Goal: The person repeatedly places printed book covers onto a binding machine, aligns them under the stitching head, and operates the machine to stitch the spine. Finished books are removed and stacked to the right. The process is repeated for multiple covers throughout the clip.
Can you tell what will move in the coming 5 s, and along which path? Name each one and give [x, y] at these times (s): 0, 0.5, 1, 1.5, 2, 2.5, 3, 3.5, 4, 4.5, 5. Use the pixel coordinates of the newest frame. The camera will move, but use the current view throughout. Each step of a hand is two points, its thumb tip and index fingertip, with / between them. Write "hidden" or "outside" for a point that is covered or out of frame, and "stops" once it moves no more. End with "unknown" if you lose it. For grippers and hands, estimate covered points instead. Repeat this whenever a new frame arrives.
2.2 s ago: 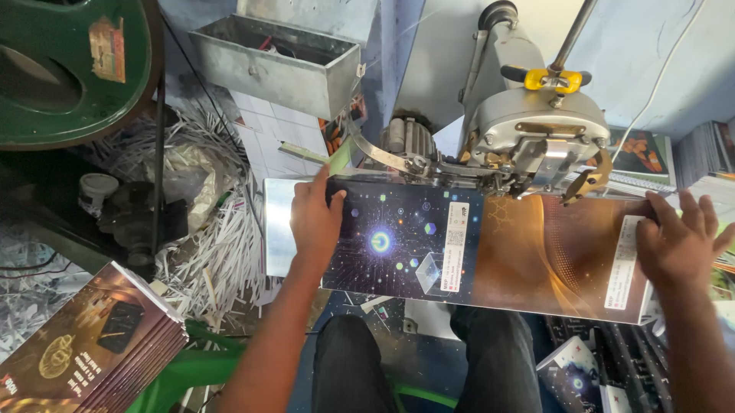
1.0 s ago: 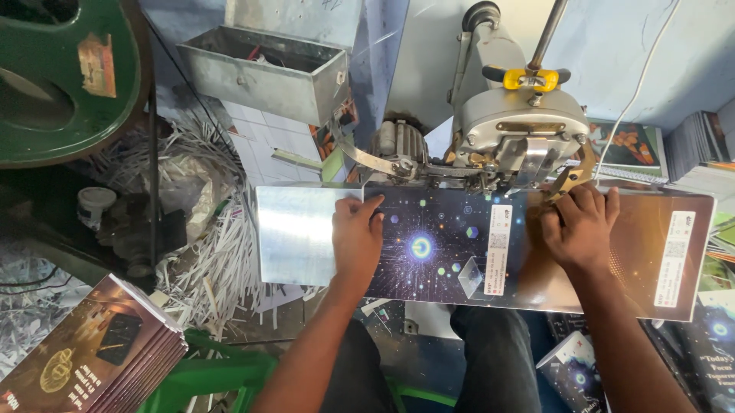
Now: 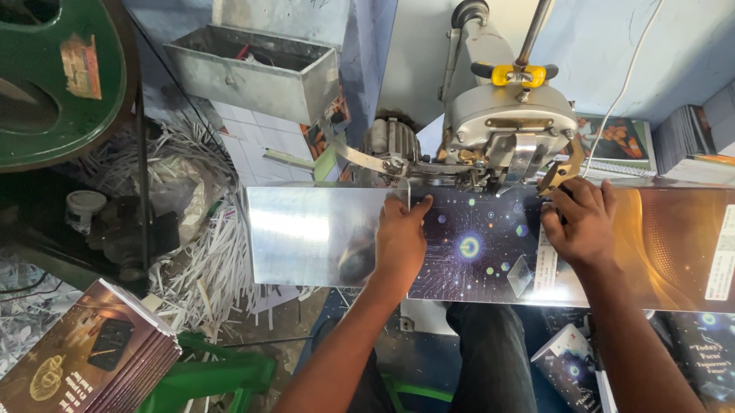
long notebook with blue and brown cover: [574, 248] [604, 248] [626, 250] [636, 251] [634, 247] [669, 260] outside outside outside outside outside
left hand: [414, 225]/[430, 199] [443, 223]/[459, 199] [464, 218]/[482, 198] [471, 223]/[487, 199] [472, 223]/[484, 202] [469, 228]/[477, 206] [471, 224]/[479, 203] [470, 226]/[479, 204] [471, 228]/[479, 204] [473, 227]/[482, 203] [464, 226]/[471, 205]
right hand: [547, 212]/[552, 193] [512, 213]/[514, 185] [534, 217]/[537, 187] [539, 218]/[539, 189] [640, 243]/[613, 183] [699, 251]/[695, 232] outside outside outside outside [688, 261]/[721, 221]

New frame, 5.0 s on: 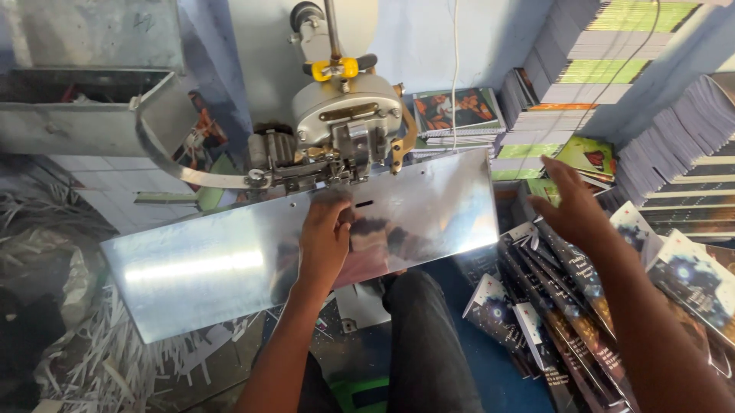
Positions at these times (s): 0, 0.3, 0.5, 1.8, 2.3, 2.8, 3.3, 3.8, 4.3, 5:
left hand: [347, 225]/[347, 203] [337, 234]/[324, 232] [309, 244]/[303, 242] [101, 365]/[88, 368] outside outside outside outside outside outside
right hand: [531, 200]/[545, 161] [468, 208]/[472, 168] [420, 222]/[415, 189] [189, 264]/[179, 224] [183, 268]/[178, 228] [181, 271]/[173, 232] [169, 277]/[160, 233] outside/[108, 409] outside outside

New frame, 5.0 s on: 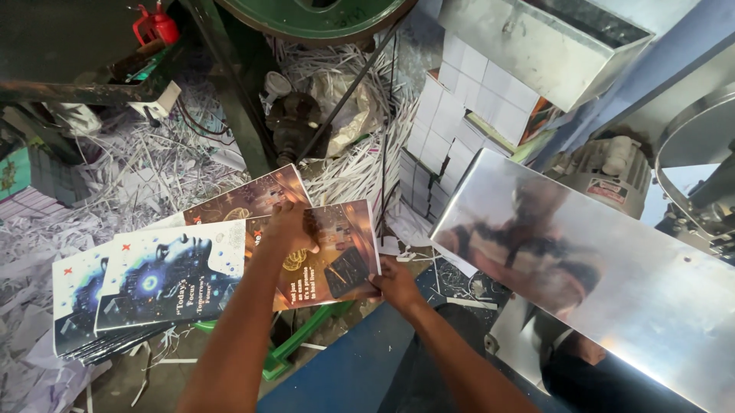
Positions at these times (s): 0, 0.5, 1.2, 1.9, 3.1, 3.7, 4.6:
long notebook with blue and brown cover: [243, 266] [242, 270] [281, 277] [309, 278] [289, 254] [280, 253] [366, 144]
left hand: [315, 254]/[303, 203] [313, 254]/[288, 211] [322, 252]/[316, 227] [233, 236]/[212, 214] [147, 241]/[137, 259] [123, 217]/[119, 199] [188, 52]/[177, 32]
right hand: [370, 276]/[368, 268] [369, 278]/[372, 247] [402, 302]/[396, 311] [434, 306]/[427, 316] [449, 279]/[438, 270] [453, 232]/[445, 246] [584, 201]/[566, 189]

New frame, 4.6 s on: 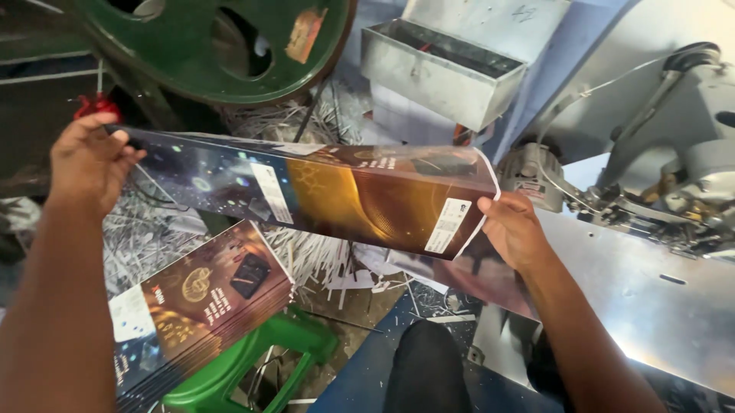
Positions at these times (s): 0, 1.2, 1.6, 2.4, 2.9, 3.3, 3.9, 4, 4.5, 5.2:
long notebook with blue and brown cover: [293, 193] [447, 238] [467, 245] [500, 253] [508, 258] [520, 261] [565, 278] [567, 277] [576, 280] [609, 293]
left hand: [123, 136]/[110, 120] [338, 155]/[338, 145] [358, 161]/[356, 151] [385, 168]/[384, 159] [391, 169]/[389, 161] [404, 173]/[401, 164] [441, 188]/[436, 173] [442, 187]/[438, 172] [453, 189]/[448, 175] [481, 199]/[477, 185]
right hand: [490, 206]/[475, 199] [625, 249]/[621, 268] [656, 257]/[652, 271] [694, 279]/[700, 254] [703, 284]/[708, 259] [718, 288]/[724, 264] outside outside outside outside

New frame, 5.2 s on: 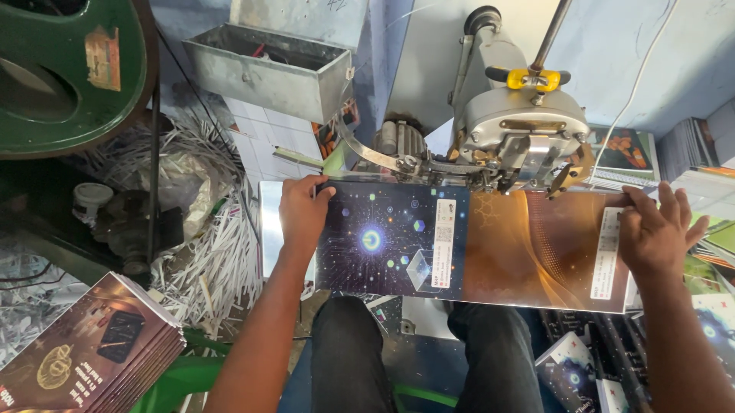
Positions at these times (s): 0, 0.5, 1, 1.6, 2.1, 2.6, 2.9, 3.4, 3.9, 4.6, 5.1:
long notebook with blue and brown cover: [466, 243] [478, 243] [514, 246] [521, 245] [566, 244] [581, 243] [584, 244] [618, 249] [630, 246] [634, 246] [639, 249]
left hand: [332, 191]/[324, 178] [338, 194]/[324, 187] [370, 208]/[364, 191] [377, 216]/[374, 193] [413, 224]/[416, 195] [424, 223]/[428, 195] [427, 223]/[431, 194] [458, 223]/[462, 194] [472, 232]/[475, 198] [478, 235]/[481, 201] [480, 246]/[488, 203]
right hand: [632, 212]/[627, 195] [607, 208]/[608, 197] [558, 209]/[563, 196] [567, 205]/[572, 190] [556, 211]/[563, 195] [569, 208]/[575, 187] [571, 209]/[576, 187] [520, 216]/[524, 188] [526, 213]/[533, 185] [549, 219]/[561, 196] [635, 243]/[615, 189]

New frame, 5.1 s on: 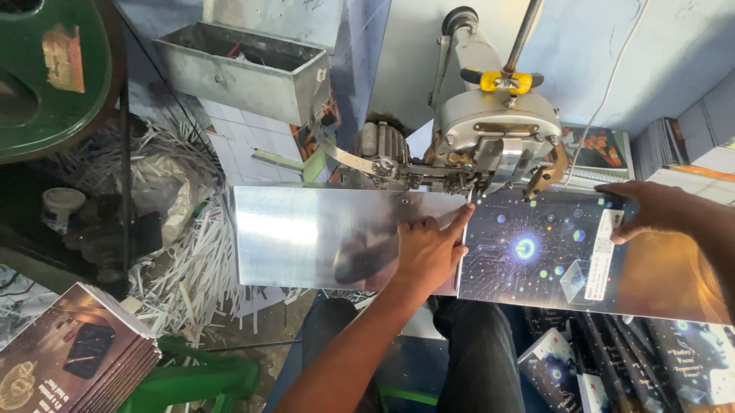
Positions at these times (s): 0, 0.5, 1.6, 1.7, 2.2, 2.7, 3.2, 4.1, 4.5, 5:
long notebook with blue and brown cover: [618, 255] [651, 278] outside outside [729, 412] [726, 403] [726, 403] [726, 403] [726, 403] hidden
left hand: [463, 250]/[470, 207] [461, 253]/[472, 208] [456, 254]/[465, 207] [457, 254]/[465, 207] [457, 255]/[467, 209] [458, 253]/[468, 208] [431, 249]/[434, 235] [314, 257]/[309, 245] [259, 272]/[252, 257] [143, 353]/[100, 325]
right hand: [617, 244]/[598, 189] [674, 263]/[681, 239] unknown

